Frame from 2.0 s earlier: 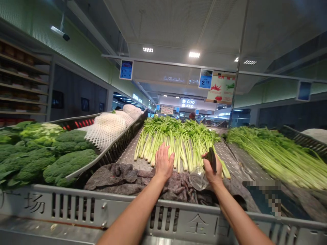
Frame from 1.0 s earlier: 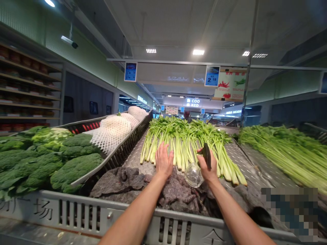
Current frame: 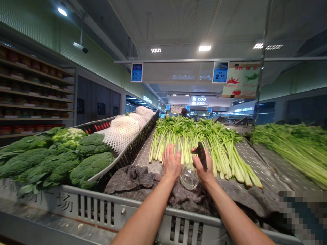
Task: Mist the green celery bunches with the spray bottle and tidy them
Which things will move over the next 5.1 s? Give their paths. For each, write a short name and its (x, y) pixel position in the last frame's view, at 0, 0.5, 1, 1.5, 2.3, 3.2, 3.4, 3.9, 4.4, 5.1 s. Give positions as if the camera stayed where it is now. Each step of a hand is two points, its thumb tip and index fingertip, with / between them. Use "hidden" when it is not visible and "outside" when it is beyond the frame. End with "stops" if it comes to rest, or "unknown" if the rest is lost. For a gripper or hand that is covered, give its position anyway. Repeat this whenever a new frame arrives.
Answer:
clear spray bottle with black trigger head: (192, 171) (192, 171) (181, 174) (185, 171) (183, 164) (177, 163) (176, 164) (176, 166) (177, 167) (181, 169)
left hand: (178, 151)/(175, 145) (175, 151)/(173, 144) (165, 148)/(163, 142) (165, 148)/(164, 142) (189, 159)/(187, 151) (180, 158)/(179, 149) (180, 158)/(180, 148) (181, 157)/(180, 149) (182, 159)/(181, 150) (187, 161)/(187, 154)
right hand: (194, 155)/(194, 150) (194, 156)/(193, 151) (183, 156)/(182, 152) (187, 155)/(186, 150) (176, 161)/(182, 142) (207, 154)/(206, 153) (206, 156)/(204, 154) (212, 152)/(212, 148) (213, 156)/(212, 152) (216, 158)/(216, 153)

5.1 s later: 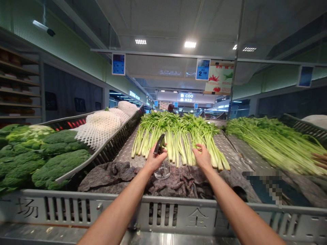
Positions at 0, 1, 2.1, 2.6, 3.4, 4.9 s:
clear spray bottle with black trigger head: (161, 161) (171, 163) (163, 157) (164, 160) (161, 157) (167, 161)
left hand: (167, 154)/(167, 147) (176, 154)/(177, 146) (166, 148)/(164, 142) (168, 151)/(166, 143) (163, 148)/(161, 142) (171, 153)/(172, 145)

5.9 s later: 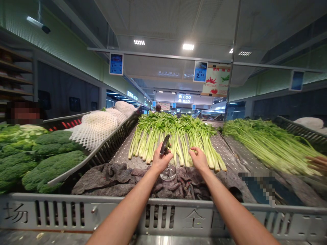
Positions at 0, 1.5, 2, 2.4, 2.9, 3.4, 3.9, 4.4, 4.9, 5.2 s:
clear spray bottle with black trigger head: (167, 163) (192, 159) (199, 161) (203, 161) (206, 160) (204, 160) (201, 162) (198, 165) (195, 165) (194, 167)
left hand: (170, 154)/(171, 146) (171, 149)/(166, 139) (167, 149)/(163, 140) stops
right hand: (190, 150)/(190, 149) (193, 147)/(193, 143) (200, 147)/(201, 142) (205, 148)/(205, 144) (210, 148)/(212, 144) (207, 148)/(209, 144) (203, 149)/(203, 145) (199, 152)/(197, 147) (196, 152)/(194, 147) (195, 153)/(192, 149)

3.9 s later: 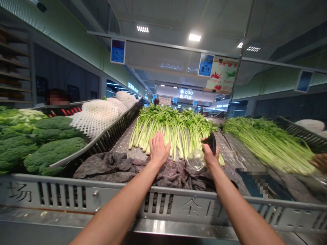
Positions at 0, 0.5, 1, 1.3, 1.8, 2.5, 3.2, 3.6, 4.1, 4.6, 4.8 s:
clear spray bottle with black trigger head: (200, 156) (197, 158) (195, 158) (194, 160) (194, 158) (175, 149) (175, 155) (179, 152) (184, 151) (192, 153) (195, 154)
left hand: (168, 143)/(165, 134) (168, 143)/(165, 135) (167, 143)/(164, 135) (167, 143)/(164, 135) (164, 141)/(161, 133) (153, 139)/(149, 132) (153, 139)/(149, 132) (155, 139)/(152, 133) (157, 140)/(153, 131) stops
right hand: (204, 144)/(204, 139) (199, 145)/(198, 140) (197, 146)/(195, 141) (195, 146)/(193, 143) (196, 145)/(195, 141) (177, 137)/(177, 132) (176, 142)/(175, 136) (180, 140)/(181, 134) (186, 139)/(185, 135) (194, 141)/(194, 136) (197, 141)/(196, 137)

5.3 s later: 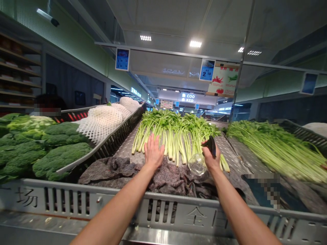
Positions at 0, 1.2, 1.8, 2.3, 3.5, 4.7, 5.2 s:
clear spray bottle with black trigger head: (201, 159) (208, 158) (208, 158) (209, 158) (193, 155) (178, 162) (178, 163)
right hand: (204, 147)/(204, 143) (213, 147)/(215, 143) (213, 147)/(214, 144) (215, 147)/(217, 145) (196, 143)/(197, 139) (179, 150)/(177, 143) (181, 150)/(178, 144)

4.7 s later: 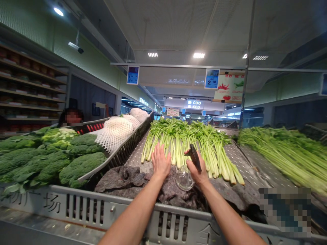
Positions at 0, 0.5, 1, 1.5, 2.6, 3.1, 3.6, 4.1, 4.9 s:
clear spray bottle with black trigger head: (188, 172) (188, 173) (193, 170) (199, 168) (216, 170) (215, 170) (216, 170) stops
left hand: (168, 153)/(163, 145) (170, 154)/(165, 145) (170, 154)/(165, 146) (172, 155)/(168, 147) (180, 152)/(176, 144) stops
right hand: (188, 160)/(186, 153) (190, 160)/(187, 154) (194, 157)/(193, 152) (200, 155)/(200, 150) (216, 156)/(216, 152) (218, 156)/(217, 153) (218, 156)/(216, 153) (222, 155)/(222, 153) (222, 156)/(223, 154)

